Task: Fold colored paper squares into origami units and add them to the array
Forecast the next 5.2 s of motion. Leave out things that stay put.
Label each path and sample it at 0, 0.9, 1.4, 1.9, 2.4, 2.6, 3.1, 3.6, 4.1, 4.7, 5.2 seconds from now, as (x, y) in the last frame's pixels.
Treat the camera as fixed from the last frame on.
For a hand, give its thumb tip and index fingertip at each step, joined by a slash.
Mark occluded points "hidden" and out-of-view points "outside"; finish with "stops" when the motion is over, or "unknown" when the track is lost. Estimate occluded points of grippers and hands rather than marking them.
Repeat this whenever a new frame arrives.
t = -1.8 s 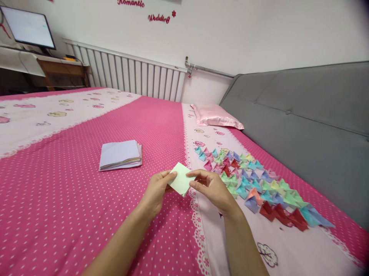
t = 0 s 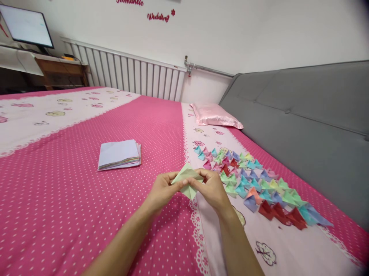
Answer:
light green origami paper: (187, 179) (187, 181) (189, 192) (186, 191) (184, 191) (185, 191) (186, 192) (184, 185) (181, 182) (184, 168) (187, 170)
left hand: (190, 181)/(192, 177) (185, 175)/(190, 177) (191, 184)/(190, 195) (191, 183)/(186, 187) (189, 181)/(186, 183) (190, 181)/(185, 185) (190, 183)/(186, 187) (189, 182)/(187, 179) (186, 177)/(186, 181) (186, 177)/(185, 176) (182, 173)/(179, 179)
right hand: (188, 178)/(189, 179) (195, 173)/(195, 164) (190, 180)/(189, 180) (190, 173)/(189, 182) (189, 176)/(187, 172) (188, 177)/(187, 175) (187, 175)/(187, 177) (193, 170)/(193, 176) (188, 180)/(188, 178) (189, 171)/(187, 168) (191, 174)/(190, 174)

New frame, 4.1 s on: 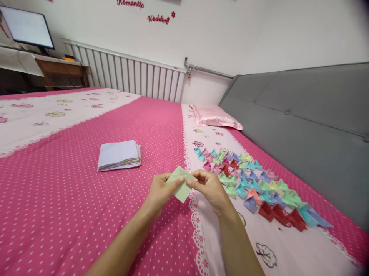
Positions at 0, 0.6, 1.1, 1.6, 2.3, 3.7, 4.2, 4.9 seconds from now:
light green origami paper: (181, 183) (184, 169) (187, 171) (187, 175) (189, 176) (188, 178) (189, 178) (186, 180)
left hand: (186, 178)/(186, 182) (186, 178)/(185, 176) (182, 174)/(179, 180) (181, 176)/(181, 172) (181, 182)/(182, 172) (184, 178)/(183, 173) (186, 179)/(184, 176) (187, 178)/(184, 177)
right hand: (188, 181)/(188, 179) (189, 171)/(187, 169) (191, 175)/(190, 175) (193, 181)/(191, 171) (199, 185)/(196, 170) (197, 184)/(195, 172) (191, 177)/(191, 176) (191, 176)/(193, 167)

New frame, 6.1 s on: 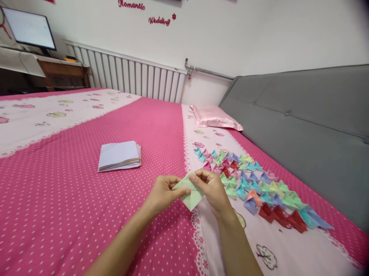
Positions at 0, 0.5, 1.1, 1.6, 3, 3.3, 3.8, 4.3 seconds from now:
light green origami paper: (190, 191) (192, 191) (187, 189) (184, 184) (181, 188) stops
left hand: (192, 190)/(188, 191) (190, 183)/(194, 191) (191, 184)/(188, 195) (188, 178)/(191, 182) (184, 178)/(190, 185) (185, 179)/(190, 188) (188, 181)/(187, 180) (186, 179)/(182, 187)
right hand: (190, 176)/(190, 180) (193, 172)/(192, 176) (184, 179)/(184, 178) (190, 173)/(189, 182) (191, 179)/(191, 179) (190, 178)/(194, 177) (188, 180)/(194, 176) (187, 184)/(188, 179)

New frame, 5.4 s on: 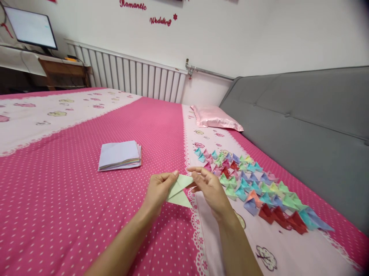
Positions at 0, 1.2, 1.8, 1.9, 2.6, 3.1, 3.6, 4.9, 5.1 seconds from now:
light green origami paper: (179, 189) (179, 181) (186, 179) (186, 179) (188, 180) (189, 179) (190, 176) (180, 178) (180, 179)
left hand: (181, 173)/(180, 187) (182, 178)/(187, 185) (183, 177)/(181, 173) (183, 177)/(182, 175) (180, 181)/(184, 179) (185, 179)/(185, 176) (180, 172)/(184, 173) (184, 180)/(185, 181) (185, 180)/(184, 183)
right hand: (191, 174)/(188, 170) (189, 180)/(186, 179) (190, 180)/(187, 175) (190, 180)/(187, 172) (187, 174)/(186, 173) (187, 177)/(187, 176) (187, 174)/(187, 172) (187, 175)/(185, 177) (186, 176)/(187, 178)

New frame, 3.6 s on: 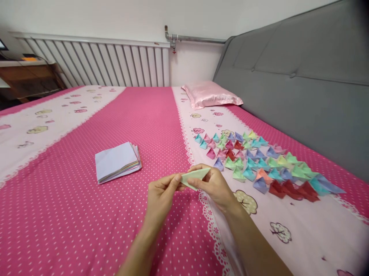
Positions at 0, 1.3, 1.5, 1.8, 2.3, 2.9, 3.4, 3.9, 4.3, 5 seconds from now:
light green origami paper: (193, 179) (183, 183) (184, 184) (185, 182) (185, 181) (194, 197) (186, 183) (187, 179) (187, 179) (179, 184)
left hand: (182, 177)/(187, 176) (188, 185)/(189, 184) (188, 185)/(189, 186) (187, 182)/(184, 188) (185, 181)/(184, 188) (196, 191)/(190, 201) (186, 182)/(183, 190) (183, 178)/(185, 181) (185, 180)/(186, 175) (186, 189)/(189, 172)
right hand: (189, 179)/(189, 174) (190, 180)/(189, 180) (189, 181)/(190, 181) (192, 175)/(193, 180) (191, 174)/(192, 179) (187, 182)/(190, 185) (197, 169)/(195, 168) (192, 172)/(198, 172) (193, 171)/(196, 171) (180, 196)/(182, 177)

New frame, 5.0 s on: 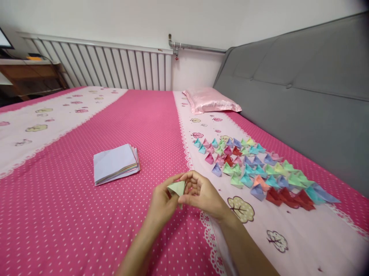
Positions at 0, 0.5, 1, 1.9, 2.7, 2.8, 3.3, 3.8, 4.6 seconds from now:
light green origami paper: (178, 188) (178, 186) (181, 186) (179, 182) (184, 188) (186, 189) (191, 190) (188, 191) (182, 188)
left hand: (184, 193)/(187, 176) (174, 194)/(179, 170) (179, 186)/(181, 170) (176, 187)/(174, 164) (191, 193)/(181, 168) (192, 194)/(187, 176) (197, 200)/(189, 208) (194, 193)/(191, 201) (182, 182)/(186, 198)
right hand: (179, 200)/(181, 181) (177, 194)/(180, 175) (185, 184)/(186, 172) (191, 192)/(175, 177) (183, 184)/(182, 186) (185, 183)/(183, 183) (192, 175)/(194, 186) (190, 176)/(190, 186) (186, 181)/(181, 186)

